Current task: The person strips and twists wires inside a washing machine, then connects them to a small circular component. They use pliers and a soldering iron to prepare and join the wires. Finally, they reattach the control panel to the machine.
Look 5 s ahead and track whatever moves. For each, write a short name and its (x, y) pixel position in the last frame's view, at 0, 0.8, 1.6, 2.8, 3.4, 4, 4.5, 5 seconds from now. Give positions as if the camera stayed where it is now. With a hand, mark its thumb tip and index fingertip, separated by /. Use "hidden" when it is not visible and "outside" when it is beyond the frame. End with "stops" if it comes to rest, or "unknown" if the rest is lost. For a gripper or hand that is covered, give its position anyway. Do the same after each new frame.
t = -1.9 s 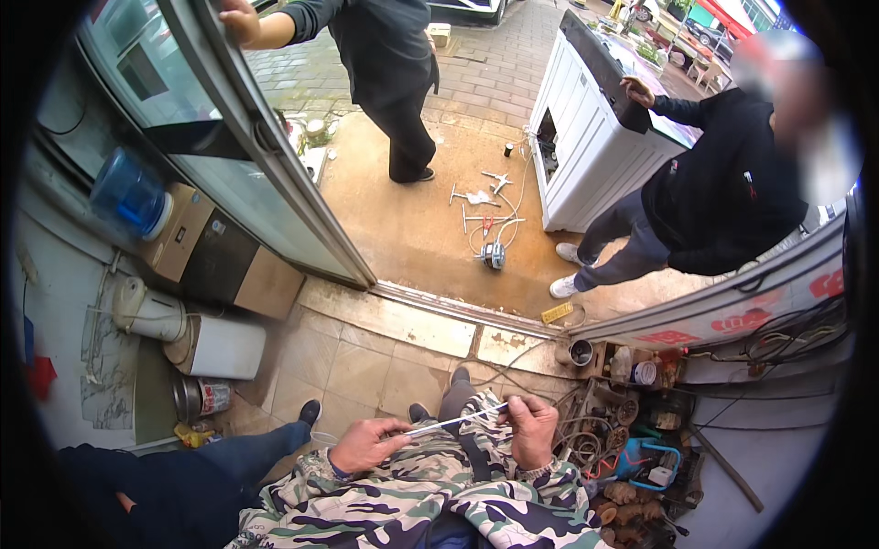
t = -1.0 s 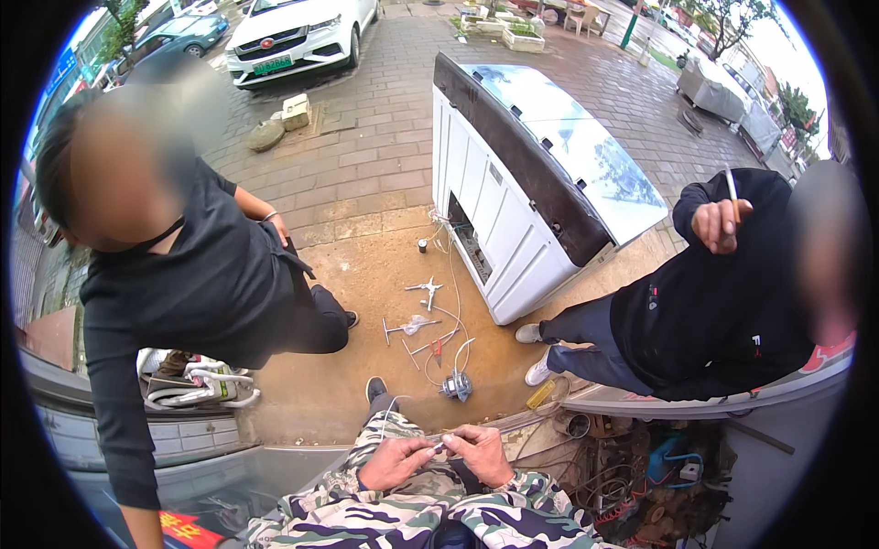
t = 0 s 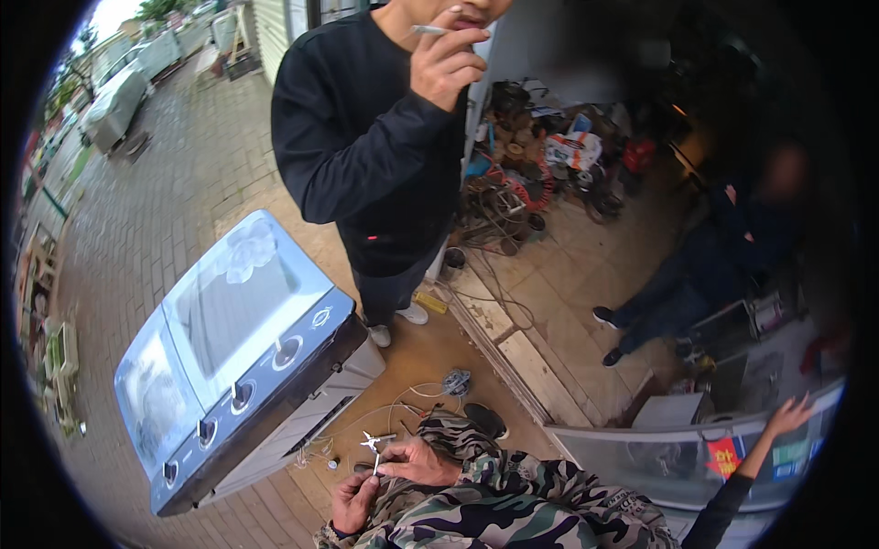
long white sleeving tube: (376, 465) (360, 508) (341, 508) (359, 437) (363, 433) (370, 439) stops
left hand: (373, 480)/(381, 475) (351, 523)/(357, 525) (330, 517)/(334, 522) (349, 445)/(354, 442) (360, 438)/(365, 437) (367, 445)/(373, 444) stops
right hand: (381, 472)/(381, 470) (363, 510)/(366, 513) (394, 521)/(394, 523) (383, 446)/(387, 439) (390, 456)/(392, 448) stops

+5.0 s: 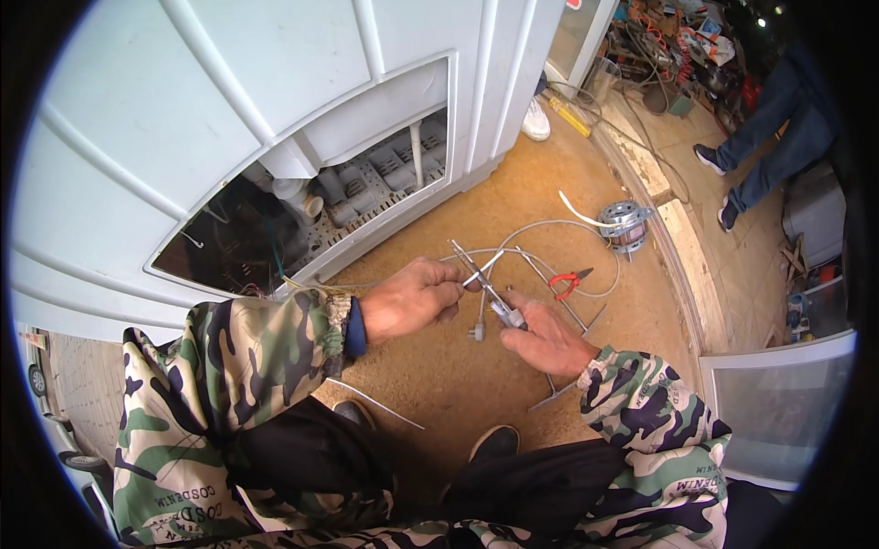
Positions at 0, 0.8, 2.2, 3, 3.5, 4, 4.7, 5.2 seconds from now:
long white sleeving tube: (475, 276) (470, 286) (465, 263) (469, 276) (432, 292) (452, 271) (613, 286) (526, 320)
grey-handled scissors: (496, 299) (499, 313) (492, 302) (494, 306) (522, 330) (529, 339) stops
red and yellow wire pair: hidden hidden hidden hidden hidden hidden (291, 326) (314, 350)
left hand: (460, 290)/(478, 295) (461, 305)/(479, 309) (469, 290)/(471, 306) (470, 299)/(478, 306) (451, 276)/(461, 284) (420, 149)/(464, 138) (264, 325)/(271, 329) (329, 366)/(324, 364)
right hand: (506, 334)/(501, 315) (509, 346)/(504, 335) (498, 337)/(501, 323) (502, 341)/(505, 330) (527, 353)/(534, 339) (396, 402)/(383, 351) (654, 304)/(660, 292) (457, 326)/(460, 318)

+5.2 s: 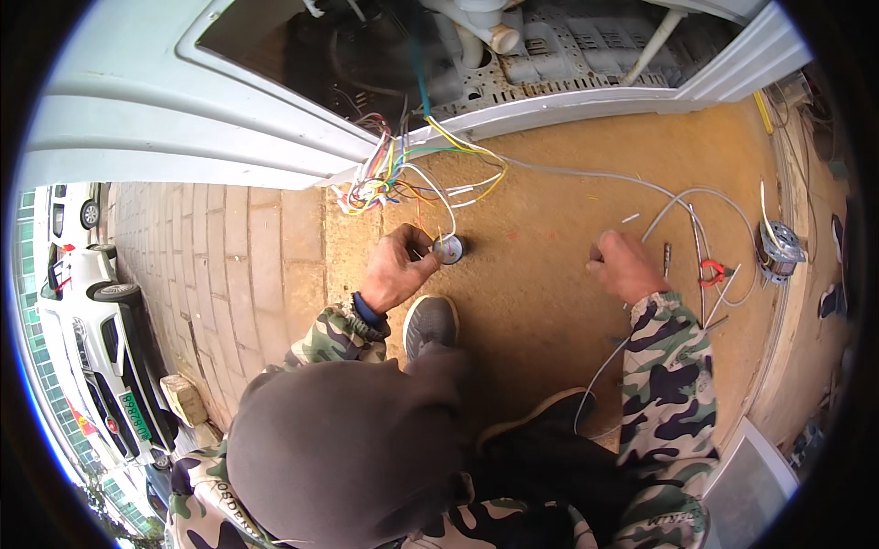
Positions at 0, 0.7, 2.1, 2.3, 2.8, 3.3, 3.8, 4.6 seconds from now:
red and yellow wire pair: (418, 226) (390, 261) (498, 208) (490, 205) (489, 208) (500, 220) stops
left hand: (431, 252)/(424, 247) (382, 232)/(392, 240) (515, 225)/(512, 221) (497, 220)/(494, 220) (500, 222)/(498, 220) (511, 234)/(509, 233) stops
right hand: (598, 265)/(603, 257) (542, 278)/(544, 267) (540, 224)/(530, 223) (589, 213)/(584, 226) (540, 244)/(546, 222) (541, 228)/(535, 241) (556, 223)/(552, 244) (545, 237)/(538, 249)

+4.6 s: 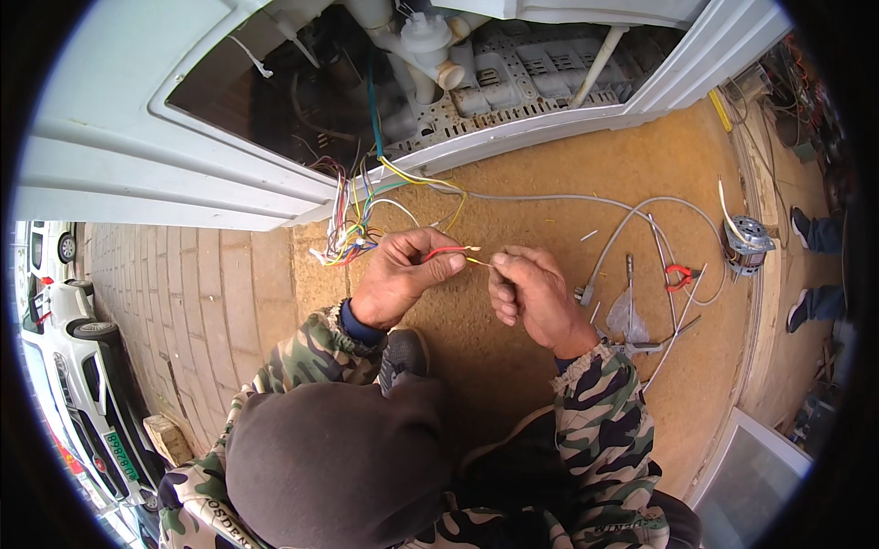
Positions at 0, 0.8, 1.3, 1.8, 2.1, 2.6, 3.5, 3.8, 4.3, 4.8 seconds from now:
red and yellow wire pair: (453, 253) (459, 248) (464, 265) (480, 270) (468, 260) (469, 265) (464, 260) (465, 259) (477, 272) (461, 262)
left hand: (459, 260)/(459, 260) (460, 253)/(468, 256) (471, 273)/(475, 269) (471, 276)/(477, 266) (468, 268)/(471, 258) (465, 273)/(470, 261) (458, 268)/(461, 255) (460, 266)/(461, 255) (465, 277)/(469, 266) (452, 271)/(451, 263)
right hand: (496, 263)/(492, 276) (502, 274)/(507, 280) (498, 265)/(492, 252) (499, 269)/(507, 284) (514, 261)/(520, 262) (493, 262)/(498, 281) (496, 270)/(506, 274) (503, 271)/(499, 259) (500, 266)/(508, 289) (591, 247)/(592, 242)

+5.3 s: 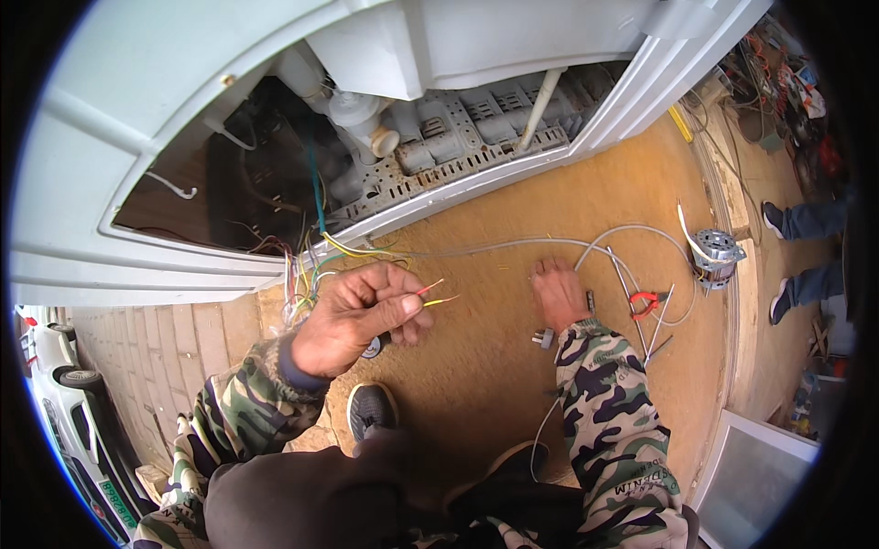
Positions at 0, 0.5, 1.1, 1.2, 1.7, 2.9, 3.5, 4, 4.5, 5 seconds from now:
short white sleeve piece: (549, 267) (556, 259) (524, 293) hidden hidden (540, 309) (540, 316) (540, 322) (533, 317) (520, 314)
red and yellow wire pair: (429, 295) (492, 272) (459, 258) (467, 263) (458, 268) (469, 269) (468, 275) (466, 285) (462, 286) (466, 275)
left hand: (414, 301)/(419, 299) (462, 279)/(471, 268) (450, 260)/(450, 260) (453, 262)/(453, 267) (451, 272)/(447, 276) (477, 281)/(476, 278) (472, 288)/(474, 286) (475, 302)/(475, 302) (473, 299)/(469, 295) (468, 286)/(471, 283)
right hand: (541, 281)/(539, 273) (535, 261)/(536, 258) (495, 281)/(495, 269) (484, 286)/(484, 264) (472, 284)/(469, 279) (562, 271)/(532, 279) (519, 288)/(514, 286) (502, 300)/(506, 296) (528, 294)/(516, 294) (527, 297)/(522, 282)

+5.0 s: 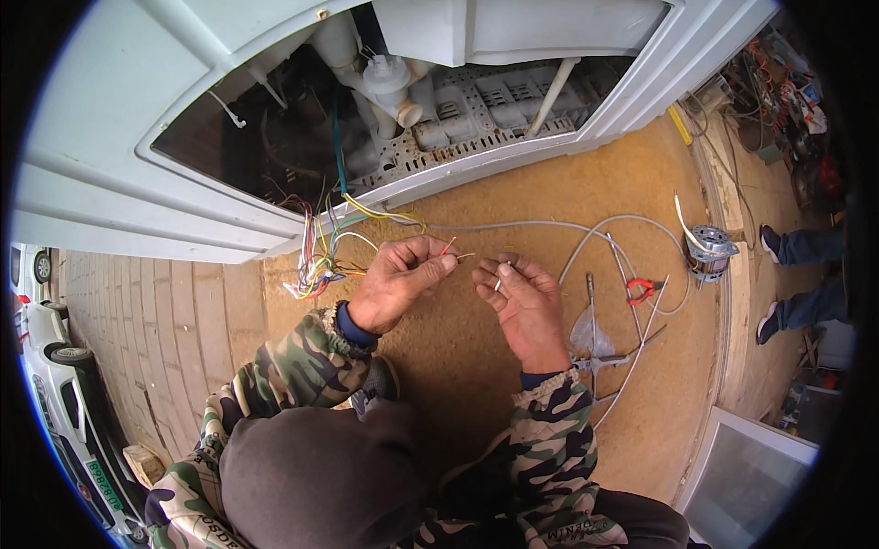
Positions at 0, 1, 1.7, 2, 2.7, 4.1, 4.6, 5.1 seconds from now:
short white sleeve piece: (499, 284) (487, 262) (487, 263) (485, 265) (482, 267) (482, 273) (479, 284) (473, 292)
red and yellow wire pair: (449, 251) (453, 262) (455, 263) (455, 264) (452, 266) (455, 273) (453, 279) (453, 285)
left hand: (451, 261)/(454, 259) (456, 271)/(461, 266) (458, 275)/(463, 267) (454, 276)/(460, 271) (453, 278)/(460, 272) (455, 285)/(455, 279) (461, 294)/(458, 280) (461, 301)/(456, 288)
right hand: (505, 270)/(500, 258) (509, 261)/(497, 253) (509, 260)/(496, 258) (507, 262)/(495, 260) (507, 262)/(493, 261) (499, 265)/(493, 270) (490, 273)/(487, 282) (479, 280)/(477, 297)

